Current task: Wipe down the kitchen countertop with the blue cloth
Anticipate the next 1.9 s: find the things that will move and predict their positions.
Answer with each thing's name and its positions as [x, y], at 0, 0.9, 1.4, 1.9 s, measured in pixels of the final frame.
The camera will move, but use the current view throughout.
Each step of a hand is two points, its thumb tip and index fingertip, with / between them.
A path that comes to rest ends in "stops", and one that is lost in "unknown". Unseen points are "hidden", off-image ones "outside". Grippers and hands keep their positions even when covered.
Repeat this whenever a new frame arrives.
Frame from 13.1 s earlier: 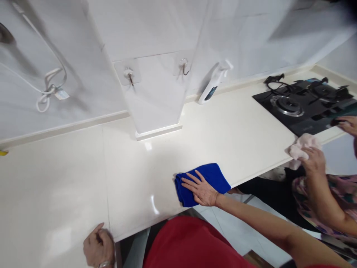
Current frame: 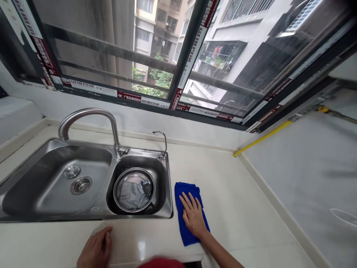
blue cloth: [191, 213] [183, 186] [176, 163] [175, 159]
right hand: [187, 211]/[180, 196] [177, 184]/[175, 173] [170, 162]/[168, 154] [169, 159]/[166, 156]

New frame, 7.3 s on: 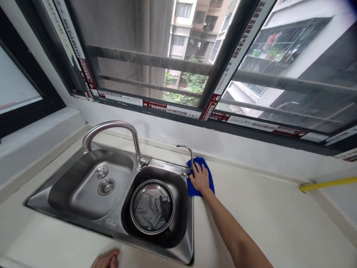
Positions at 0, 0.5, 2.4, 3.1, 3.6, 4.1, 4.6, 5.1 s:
blue cloth: [200, 177] [201, 190] [204, 185] [208, 209] [224, 263] [210, 201] [204, 187] [208, 208]
right hand: [192, 175]/[192, 163] [194, 186]/[193, 177] [195, 181]/[192, 171] [196, 206]/[190, 199] outside/[201, 245] [203, 191]/[201, 180] [196, 180]/[192, 172] [198, 206]/[191, 200]

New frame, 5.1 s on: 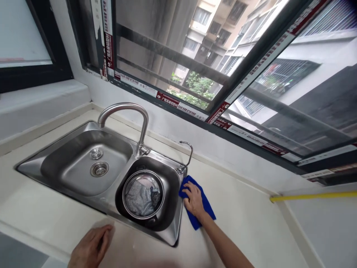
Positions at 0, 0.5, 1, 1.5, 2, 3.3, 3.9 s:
blue cloth: [197, 201] [211, 252] [198, 213] [193, 184] [196, 227] [193, 238] outside
right hand: [188, 199]/[182, 192] [207, 250]/[199, 230] [194, 202]/[193, 190] [191, 175]/[193, 168] [191, 216]/[188, 202] [189, 225]/[192, 210] [190, 262]/[184, 236]

